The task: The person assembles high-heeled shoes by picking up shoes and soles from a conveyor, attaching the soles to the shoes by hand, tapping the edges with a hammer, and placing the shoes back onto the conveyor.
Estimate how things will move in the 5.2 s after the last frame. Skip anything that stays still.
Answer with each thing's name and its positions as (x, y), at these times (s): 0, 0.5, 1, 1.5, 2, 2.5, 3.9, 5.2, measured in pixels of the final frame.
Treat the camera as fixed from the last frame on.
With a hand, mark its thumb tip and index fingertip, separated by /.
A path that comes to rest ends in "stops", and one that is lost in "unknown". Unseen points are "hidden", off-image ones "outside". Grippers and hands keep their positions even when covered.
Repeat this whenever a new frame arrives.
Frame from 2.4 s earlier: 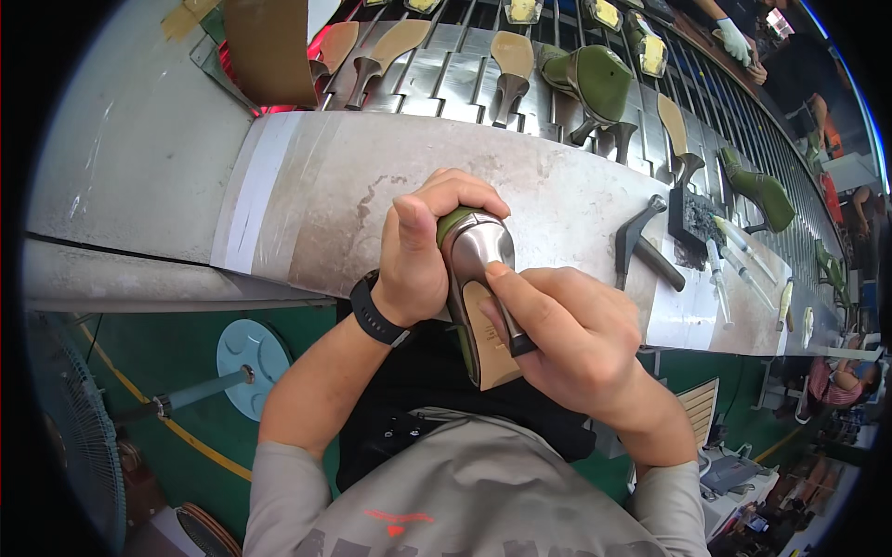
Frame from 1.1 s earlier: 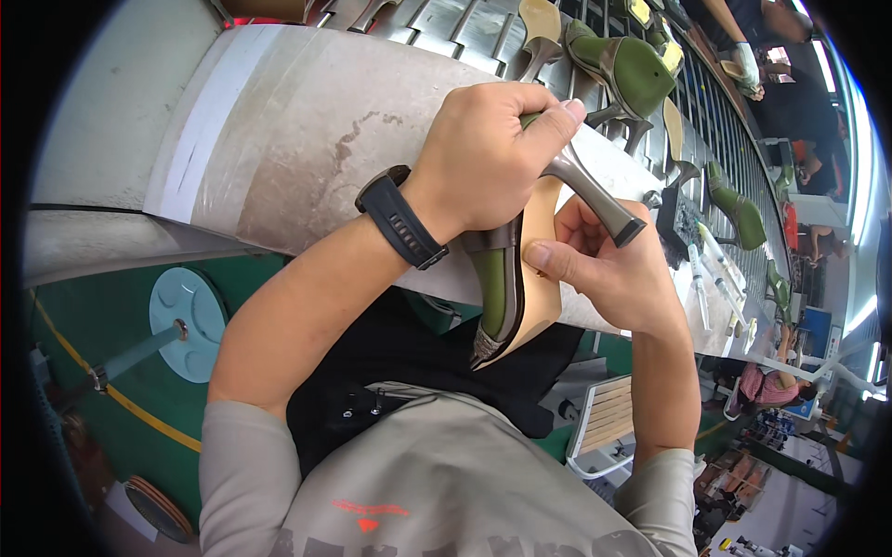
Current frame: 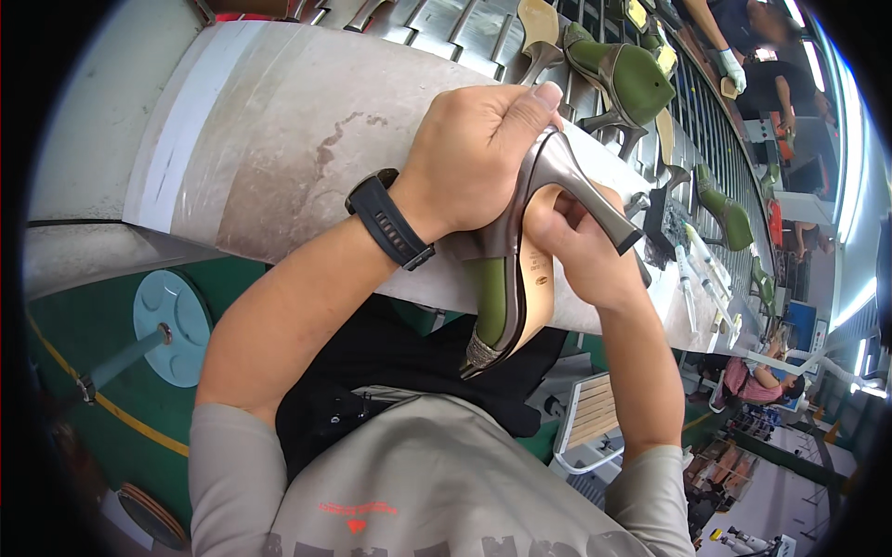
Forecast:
green high-heeled shoe with glitter strap: (519, 244) (482, 235) (486, 225) (487, 219) (497, 216) (497, 215) (533, 205) (531, 213)
black cobbler's hammer: (637, 206) (637, 206) (637, 206) (637, 206) (637, 206) (637, 206) (636, 260) (673, 215)
left hand: (552, 87)/(553, 128) (486, 190)/(439, 97) (456, 285)/(428, 240) (452, 270)/(444, 244) (465, 257)/(459, 226) (463, 254)/(476, 209) (561, 189)/(550, 143) (540, 257)/(569, 148)
right hand: (518, 212)/(521, 196) (497, 256)/(530, 204) (496, 262)/(522, 234) (496, 266)/(528, 259) (500, 258)/(524, 195) (513, 254)/(525, 192) (634, 246)/(601, 217) (633, 218)/(624, 195)

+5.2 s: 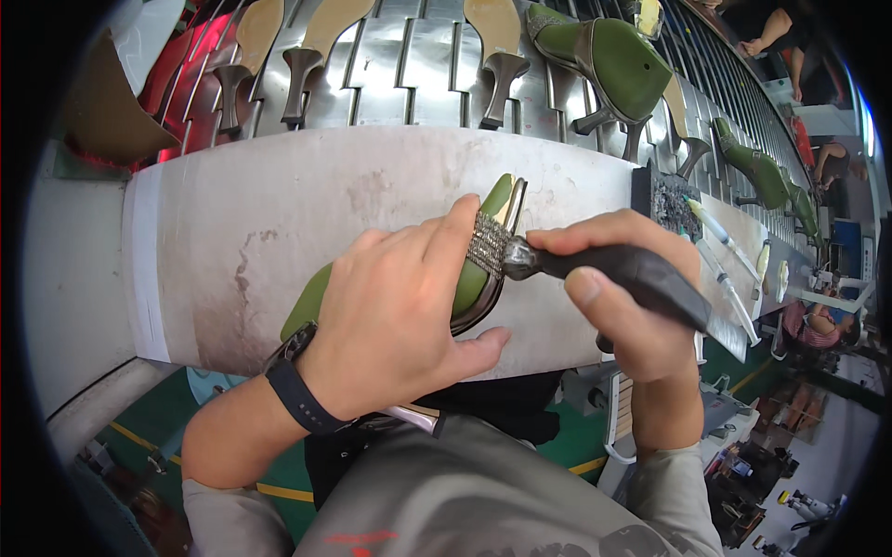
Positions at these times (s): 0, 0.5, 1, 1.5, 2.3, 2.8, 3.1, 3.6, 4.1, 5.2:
green high-heeled shoe with glitter strap: (453, 285) (453, 287) (431, 298) (430, 292) (417, 300) (409, 300) (439, 286) (425, 256) (426, 406) (311, 312)
black cobbler's hammer: (613, 276) (558, 376) (545, 408) (481, 433) (455, 440) (451, 436) (609, 359) (593, 204) outside (522, 431)
left hand: (482, 324)/(480, 192) (451, 308)/(462, 203) (441, 299)/(430, 257) (438, 297)/(428, 256) (437, 289)/(427, 257) (423, 272)/(419, 234) (473, 324)/(453, 217) (449, 292)/(431, 168) (527, 422)/(617, 351) (425, 388)/(364, 382)
right hand: (567, 276)/(557, 241) (505, 351)/(505, 319) (500, 384)/(507, 337) (449, 400)/(464, 370) (423, 401)/(431, 377) (396, 416)/(392, 383) (593, 339)/(594, 296) (552, 161)/(541, 160) outside (477, 435)/(467, 399)

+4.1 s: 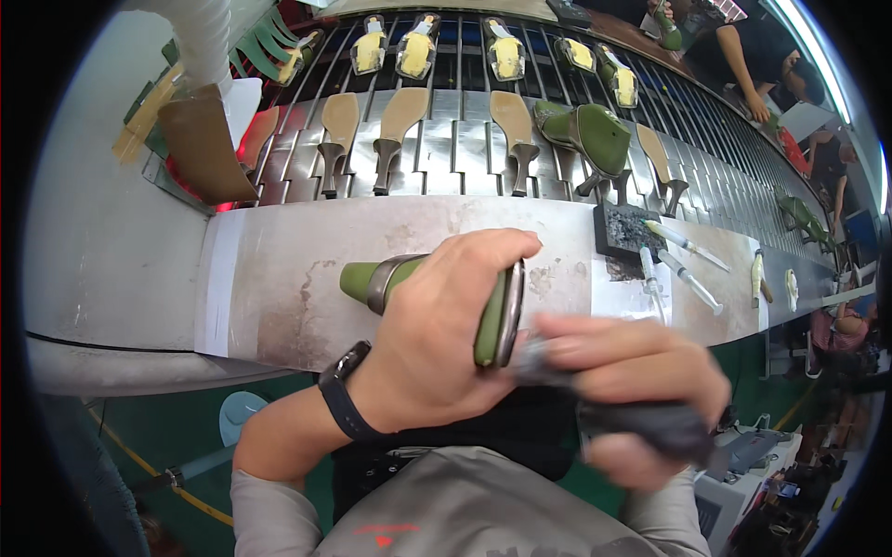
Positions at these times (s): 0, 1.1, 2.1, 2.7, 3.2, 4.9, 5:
green high-heeled shoe with glitter strap: (446, 295) (374, 308) (372, 310) (374, 312) (376, 312) (367, 312) (361, 314)
black cobbler's hammer: (627, 418) (527, 378) (495, 450) (490, 368) (491, 433) (453, 250) (418, 237)
left hand: (512, 332)/(528, 238) (452, 380)/(407, 348) (438, 374)/(408, 349) (426, 381)/(421, 360) (424, 383)/(416, 357) (441, 392)/(398, 360) (424, 384)/(401, 360)
right hand: (579, 442)/(582, 379) (489, 383)/(480, 356) (447, 445)/(436, 416) (452, 380)/(449, 345) (444, 436)/(439, 401) (404, 274)/(400, 271) (359, 267)/(364, 260)

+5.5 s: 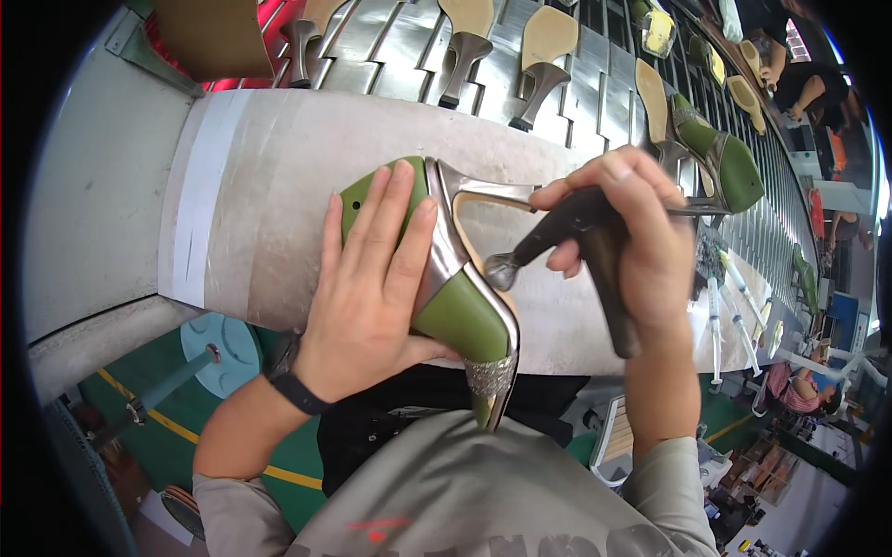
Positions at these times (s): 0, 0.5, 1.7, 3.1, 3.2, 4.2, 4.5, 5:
green high-heeled shoe with glitter strap: (443, 272) (440, 275) (420, 16) (409, 11) stops
black cobbler's hammer: (585, 230) (554, 190) (594, 269) stops
green high-heeled shoe with glitter strap: (655, 29) (655, 29) (655, 29) (655, 29) (655, 29) (568, 144) (457, 176) (358, 125)
tan sole with metallic heel: (654, 106) (654, 106) (654, 106) (697, 5) outside (714, 215) (530, 284) (474, 182)
left hand: (448, 337)/(434, 199) (453, 334)/(430, 190) (354, 67)/(414, 57) (374, 327)/(352, 306) (373, 327)/(349, 308) (508, 341)/(551, 352) (412, 291)/(371, 245) (257, 256)/(257, 196)
right hand: (618, 148)/(586, 170) (559, 108)/(547, 140) (417, 125)/(517, 0) (713, 37)/(714, 37) (703, 33)/(708, 34) (697, 273)/(625, 258) (550, 274)/(491, 260) (469, 229)/(444, 239)

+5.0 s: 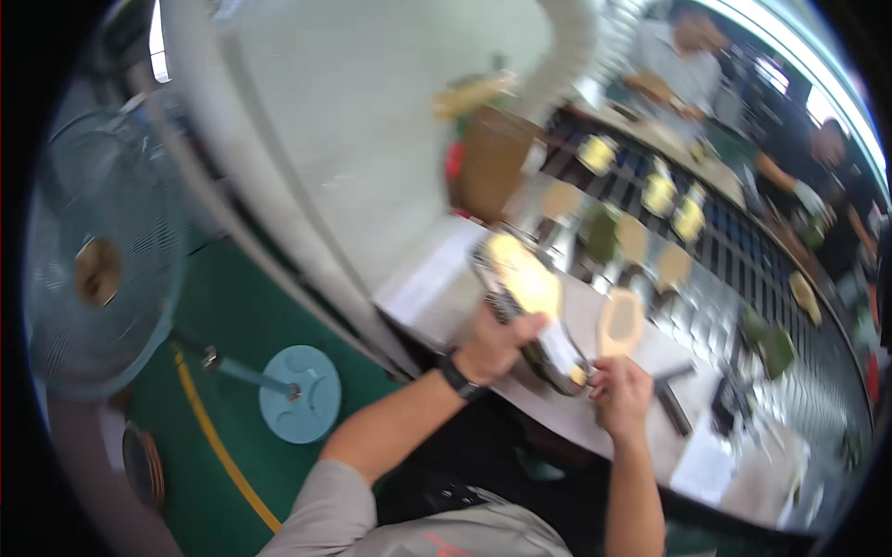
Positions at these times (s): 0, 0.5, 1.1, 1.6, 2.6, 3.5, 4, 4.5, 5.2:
green high-heeled shoe with glitter strap: (527, 299) (517, 330) (565, 345) (576, 383) (525, 428) (562, 411) (547, 414) (499, 427) (498, 340)
tan sole with metallic heel: (619, 334) (618, 347) (581, 471) (578, 458) (566, 445) (618, 412) (609, 413) (501, 428) (509, 328)
left hand: (541, 311)/(543, 291) (546, 328)/(561, 284) (593, 276)/(619, 259) (616, 380)/(642, 342) (582, 442)/(620, 371) (617, 296)/(658, 315) (602, 344)/(641, 316) (527, 361)/(529, 356) (530, 219)/(546, 234)
right hand: (613, 354)/(595, 362) (611, 371)/(604, 390) (608, 483)/(579, 472) (575, 470)/(550, 445) (563, 452)/(538, 453) (629, 405)/(597, 383) (630, 408)/(592, 410) (507, 450)/(509, 467) (513, 384)/(519, 401)

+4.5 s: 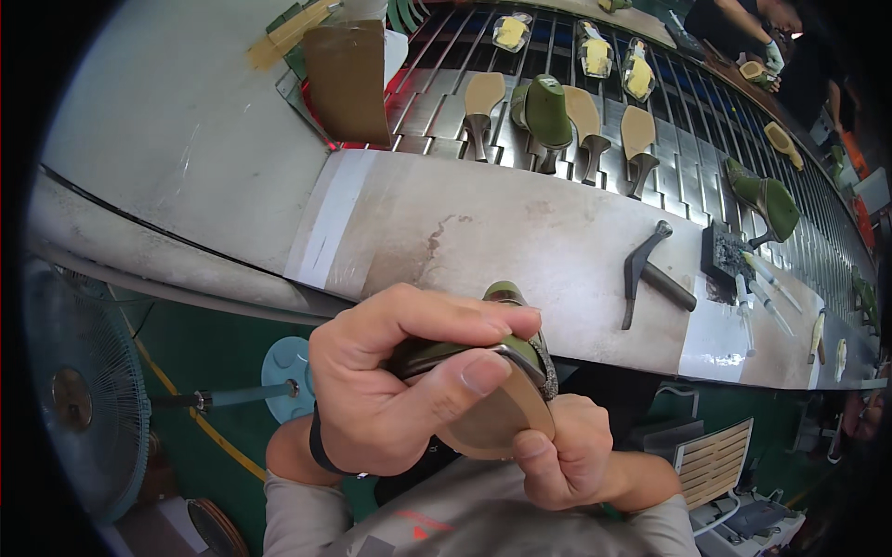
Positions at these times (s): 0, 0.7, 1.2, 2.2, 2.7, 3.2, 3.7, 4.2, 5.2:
green high-heeled shoe with glitter strap: (502, 348) (482, 263) (483, 268) (515, 264) (485, 320) (493, 313) (490, 312) (494, 293) (523, 290)
tan sole with metallic heel: (491, 411) (450, 286) (529, 250) (529, 260) (507, 322) (518, 330) (508, 326) (524, 302) (563, 289)
left hand: (483, 355)/(488, 331) (421, 131)/(458, 140) (523, 91)/(542, 108) (507, 81)/(580, 123) (432, 162)/(504, 210) (464, 204)/(537, 244) (461, 209)/(533, 249) (534, 159)/(550, 203) (566, 175)/(562, 190)
right hand: (507, 435)/(519, 444) (487, 344)/(504, 354) (550, 290)/(523, 310) (574, 182)/(572, 145) (548, 388)/(564, 346) (530, 319)/(534, 287) (524, 317)/(518, 286) (538, 248)/(539, 225) (535, 240)/(547, 228)

